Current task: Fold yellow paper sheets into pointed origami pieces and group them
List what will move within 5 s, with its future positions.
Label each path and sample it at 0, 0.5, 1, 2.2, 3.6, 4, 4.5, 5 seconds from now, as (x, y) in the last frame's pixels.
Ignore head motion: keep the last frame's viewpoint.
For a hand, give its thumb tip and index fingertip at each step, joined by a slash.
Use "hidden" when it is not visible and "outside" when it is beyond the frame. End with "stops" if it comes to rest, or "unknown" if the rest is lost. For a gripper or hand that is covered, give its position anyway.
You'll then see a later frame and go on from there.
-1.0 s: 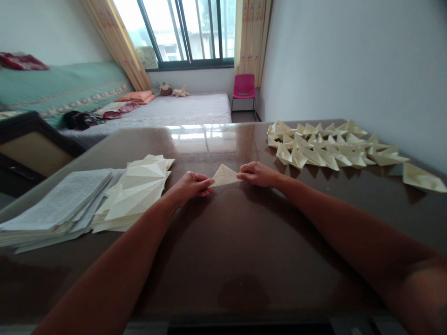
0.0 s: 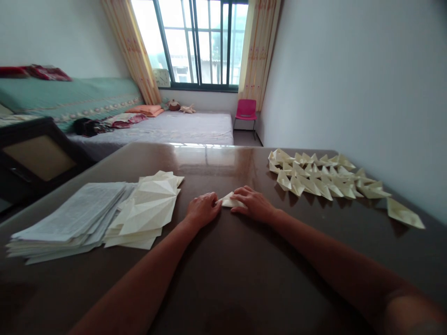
yellow paper origami boat: (229, 200) (228, 199) (230, 191) (232, 189) (233, 197) stops
left hand: (222, 202)/(217, 205) (223, 201)/(223, 198) (229, 191)/(227, 183) (227, 193)/(228, 181) (228, 199)/(233, 200) (228, 199)/(231, 202) (228, 201)/(236, 201) (227, 199)/(231, 205)
right hand: (234, 209)/(231, 200) (234, 204)/(234, 204) (232, 199)/(230, 192) (238, 190)/(232, 180) (237, 196)/(231, 189) (241, 196)/(233, 197) (247, 190)/(237, 192) (245, 197)/(240, 201)

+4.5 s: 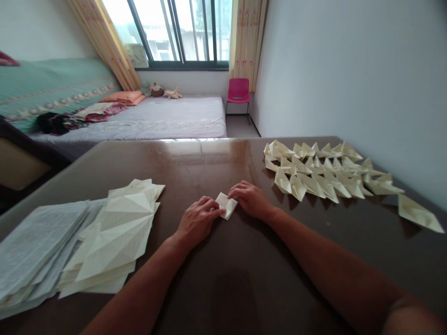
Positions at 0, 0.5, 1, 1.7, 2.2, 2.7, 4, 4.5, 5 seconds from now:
left hand: (218, 214)/(228, 213) (217, 214)/(221, 218) (214, 210)/(219, 209) (215, 208)/(216, 208) (212, 207)/(216, 206) (212, 204)/(215, 204) (218, 202)/(219, 197) (218, 210)/(228, 205) (210, 213)/(215, 215)
right hand: (240, 197)/(229, 201) (238, 207)/(232, 212) (231, 218)/(228, 208) (232, 208)/(227, 205) (230, 211)/(226, 212) (233, 213)/(226, 214) (230, 199)/(231, 196) (233, 205)/(228, 203) (240, 212)/(239, 214)

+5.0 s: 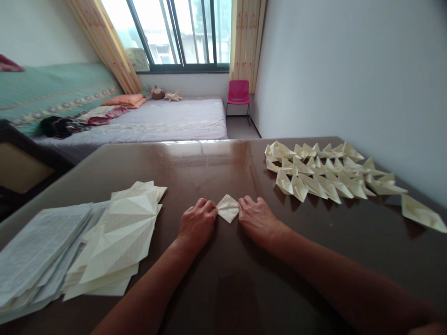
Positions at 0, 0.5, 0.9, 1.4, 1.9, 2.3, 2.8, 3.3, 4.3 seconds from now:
left hand: (212, 215)/(217, 216) (218, 212)/(219, 208) (218, 203)/(218, 201) (221, 210)/(223, 209) (218, 205)/(221, 204) (218, 206)/(223, 196) (218, 213)/(225, 206) (213, 218)/(220, 212) (217, 210)/(218, 203)
right hand: (242, 214)/(241, 216) (231, 207)/(234, 203) (226, 206)/(228, 195) (232, 205)/(230, 205) (233, 202)/(232, 204) (232, 201)/(233, 198) (237, 211)/(231, 205) (241, 216)/(239, 218) (230, 206)/(228, 192)

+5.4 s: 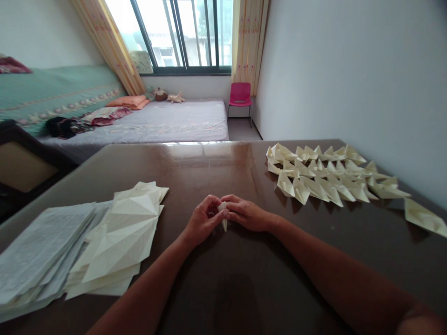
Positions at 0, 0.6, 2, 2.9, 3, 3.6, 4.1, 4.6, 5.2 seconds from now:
yellow paper origami boat: (223, 212) (223, 209) (227, 216) (229, 214) (229, 214) (229, 215) (228, 216) (234, 234) (236, 241)
left hand: (229, 211)/(221, 209) (223, 212)/(221, 204) (225, 221)/(224, 223) (235, 227)/(231, 219) (235, 226)/(231, 218) (225, 224)/(226, 220) (224, 226)/(225, 223) (232, 246)/(230, 241) (235, 246)/(231, 239)
right hand: (226, 215)/(222, 216) (227, 212)/(221, 207) (232, 219)/(231, 218) (229, 216)/(228, 208) (228, 215)/(228, 208) (245, 221)/(228, 217) (237, 230)/(226, 223) (243, 244)/(238, 241) (235, 243)/(237, 229)

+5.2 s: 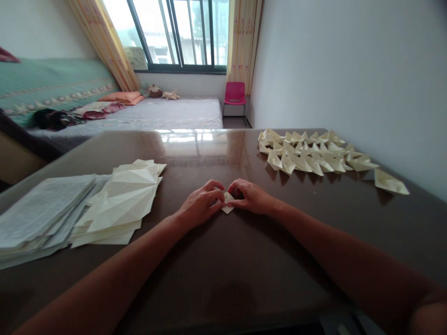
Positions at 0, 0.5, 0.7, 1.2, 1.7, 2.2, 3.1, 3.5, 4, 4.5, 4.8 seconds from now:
yellow paper origami boat: (228, 203) (227, 198) (227, 198) (227, 196) (228, 174) (223, 185) (227, 187) (226, 186) (225, 187) (223, 186) (221, 186)
left hand: (227, 204)/(224, 202) (224, 196)/(218, 202) (225, 195)/(223, 194) (219, 191)/(219, 192) (212, 179)/(209, 181) (222, 195)/(220, 193) (224, 194)/(216, 194) (223, 192)/(217, 195) (212, 195)/(213, 196) (209, 194)/(211, 196) (207, 193)/(211, 195)
right hand: (227, 205)/(229, 195) (227, 193)/(229, 196) (228, 194)/(228, 195) (231, 189)/(230, 193) (244, 169)/(243, 172) (235, 179)/(232, 181) (229, 194)/(233, 187) (229, 190)/(234, 190) (235, 190)/(234, 182) (243, 188)/(237, 178) (238, 185)/(234, 184)

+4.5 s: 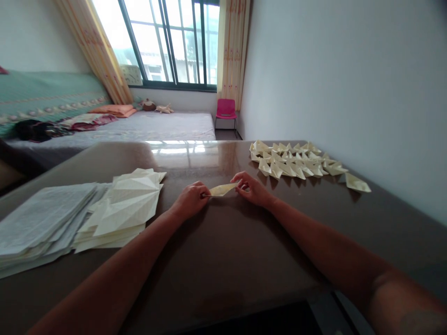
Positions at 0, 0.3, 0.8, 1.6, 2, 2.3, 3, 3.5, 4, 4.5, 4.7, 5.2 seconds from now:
yellow paper origami boat: (222, 190) (220, 190) (245, 174) (351, 180) (343, 179) stops
creased yellow paper sheet: (131, 199) (131, 199) (131, 199) (131, 199) (131, 199) (135, 196) (232, 204) (226, 187) stops
left hand: (209, 197)/(211, 200) (207, 197)/(211, 198) (211, 192)/(216, 181) (210, 196)/(215, 196) (202, 193)/(205, 183) (157, 214)/(153, 199) (238, 201)/(233, 204) (219, 196)/(212, 183) (216, 195)/(215, 189) (226, 203)/(227, 199) (221, 204)/(225, 200) (220, 201)/(220, 201)
right hand: (239, 191)/(234, 182) (235, 189)/(232, 188) (260, 180)/(260, 180) (345, 178)/(346, 176) (252, 202)/(251, 203) (238, 204)/(237, 205) (245, 205)/(236, 208) (236, 187)/(238, 188) (235, 187)/(231, 185) (237, 187)/(232, 185) (234, 195)/(229, 189) (239, 201)/(238, 202)

